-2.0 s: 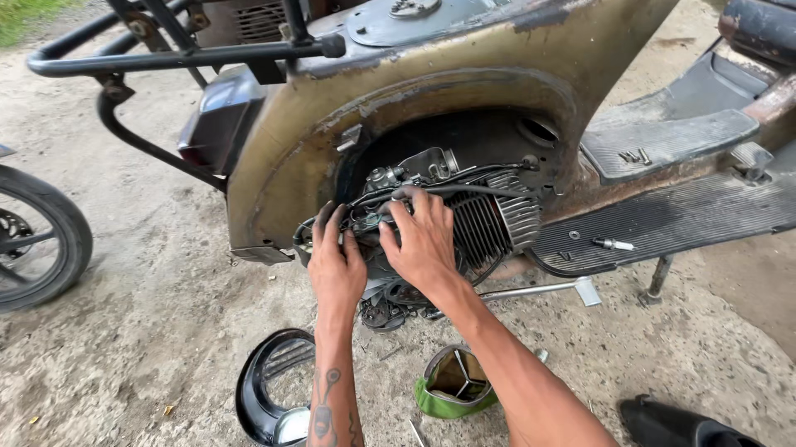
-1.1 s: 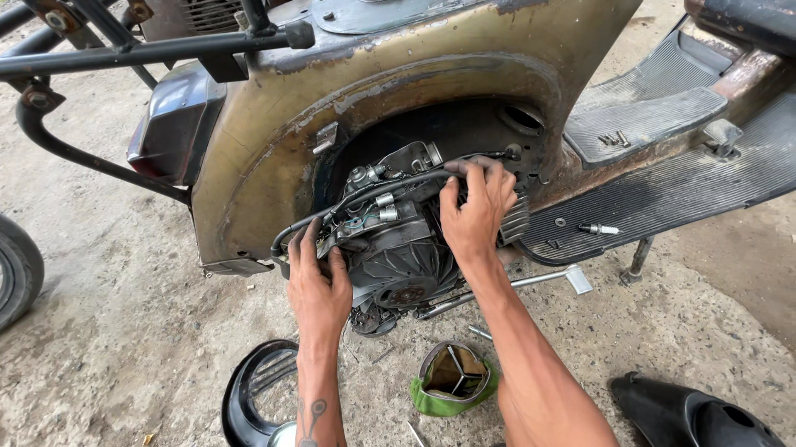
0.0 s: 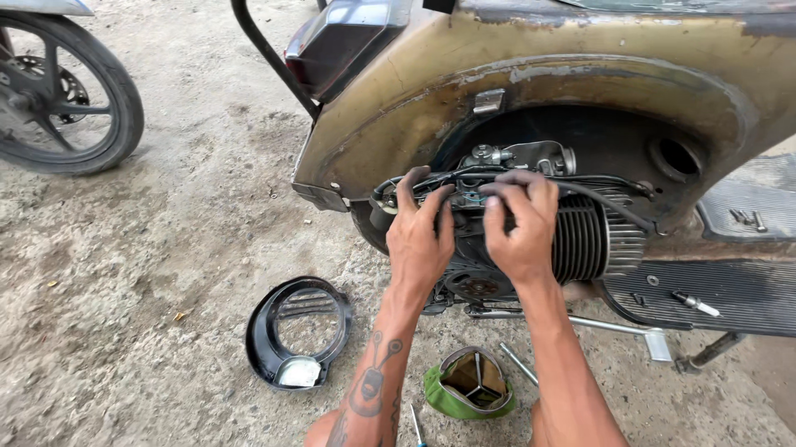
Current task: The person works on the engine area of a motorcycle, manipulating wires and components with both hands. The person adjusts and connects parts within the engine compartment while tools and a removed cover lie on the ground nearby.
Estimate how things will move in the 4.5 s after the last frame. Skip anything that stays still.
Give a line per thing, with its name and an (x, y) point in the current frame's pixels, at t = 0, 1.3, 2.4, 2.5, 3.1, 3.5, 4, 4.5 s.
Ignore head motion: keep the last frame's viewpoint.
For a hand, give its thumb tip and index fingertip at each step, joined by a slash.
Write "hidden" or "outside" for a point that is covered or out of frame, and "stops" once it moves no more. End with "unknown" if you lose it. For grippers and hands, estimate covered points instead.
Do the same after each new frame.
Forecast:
left hand: (448, 203)/(454, 188) (456, 187)/(455, 197) (451, 190)/(454, 190) (452, 191)/(453, 191) (462, 197)/(459, 188) (457, 187)/(455, 194) (454, 196)/(466, 182) (457, 189)/(455, 192)
right hand: (492, 197)/(483, 191) (476, 200)/(473, 195) (475, 191)/(477, 193) (474, 191)/(475, 192) stops

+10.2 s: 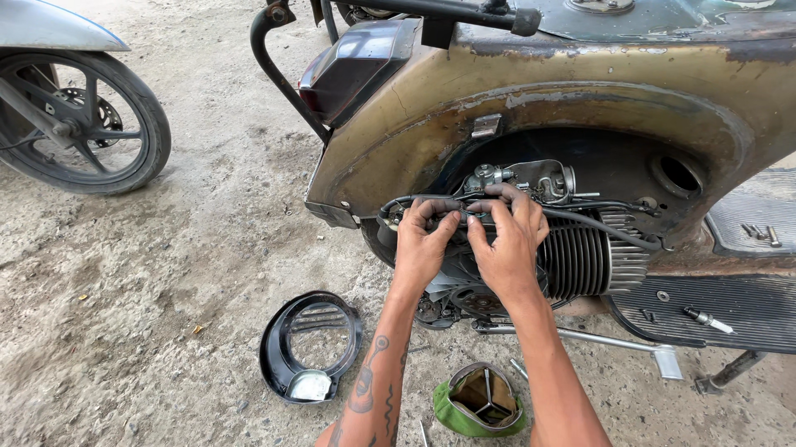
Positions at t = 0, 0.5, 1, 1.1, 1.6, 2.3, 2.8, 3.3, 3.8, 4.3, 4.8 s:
bundle of black cable and thin engine wires: (464, 206) (463, 204) (457, 204) (455, 205) (451, 206) (442, 206) (434, 208) (433, 207) (435, 208) (426, 208) (420, 209)
left hand: (460, 214)/(460, 208) (460, 215)/(464, 199) (426, 216)/(439, 190) (426, 217)/(442, 203) (433, 226)/(433, 212) (406, 220)/(404, 214) (399, 237)/(386, 232) (399, 223)/(394, 226) (372, 227)/(369, 232) (384, 234)/(384, 229) (377, 226)/(374, 227)

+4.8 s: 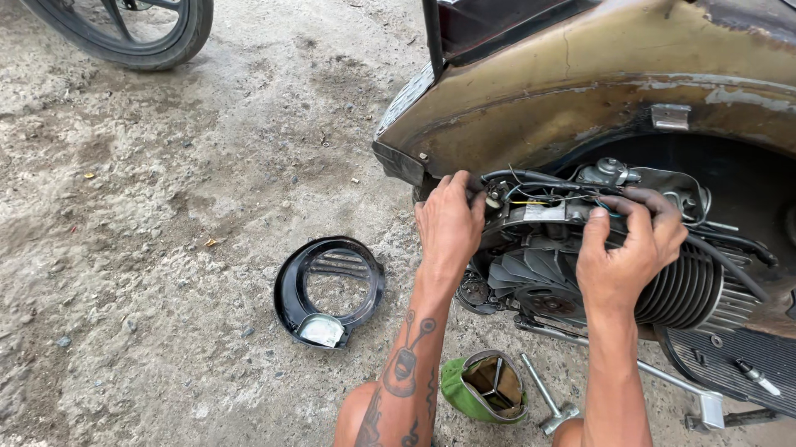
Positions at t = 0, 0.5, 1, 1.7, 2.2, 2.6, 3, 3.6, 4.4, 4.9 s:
bundle of black cable and thin engine wires: (547, 190) (542, 188) (548, 190) (591, 202) (599, 206) (592, 201) (597, 202) (606, 206) (610, 208) (601, 206)
left hand: (483, 193)/(476, 193) (477, 195)/(465, 195) (478, 191)/(461, 198) (583, 217)/(587, 200) (590, 227)/(591, 204) (582, 226)/(593, 201) (595, 216)/(596, 204) (597, 215)/(593, 213) (599, 219)/(603, 208) (588, 215)/(593, 205)
right hand: (602, 213)/(602, 205) (599, 213)/(599, 204) (600, 211)/(601, 203) (601, 216)/(604, 205) (615, 219)/(605, 211) (602, 216)/(600, 210) (605, 217)/(602, 210) (614, 215)/(616, 213) (618, 218)/(618, 216) (600, 225)/(614, 217)

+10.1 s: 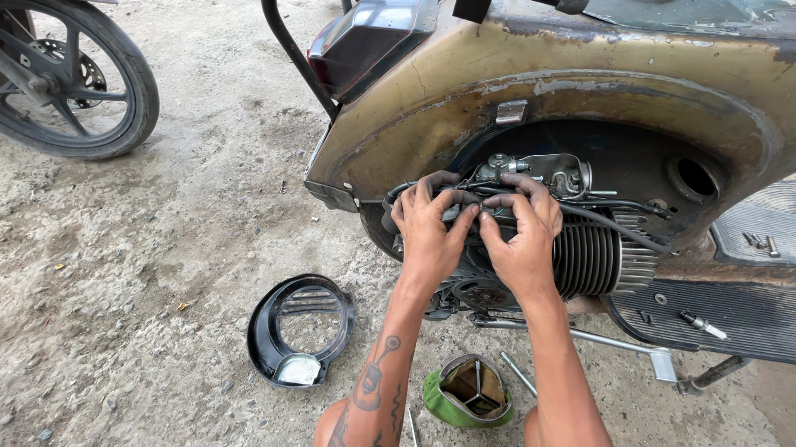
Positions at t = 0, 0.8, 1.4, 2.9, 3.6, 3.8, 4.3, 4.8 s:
bundle of black cable and thin engine wires: (479, 197) (478, 197) (480, 199) (480, 200) (480, 199) (481, 198) (462, 195) (452, 196)
left hand: (476, 211)/(472, 205) (472, 205)/(470, 202) (478, 214)/(478, 198) (476, 208)/(472, 203) (476, 211)/(472, 208) (476, 208)/(472, 207) (431, 207)/(434, 188) (428, 220)/(417, 205)
right hand: (482, 217)/(486, 207) (484, 215)/(491, 203) (485, 214)/(494, 197) (485, 213)/(489, 207) (489, 205)/(487, 204) stops

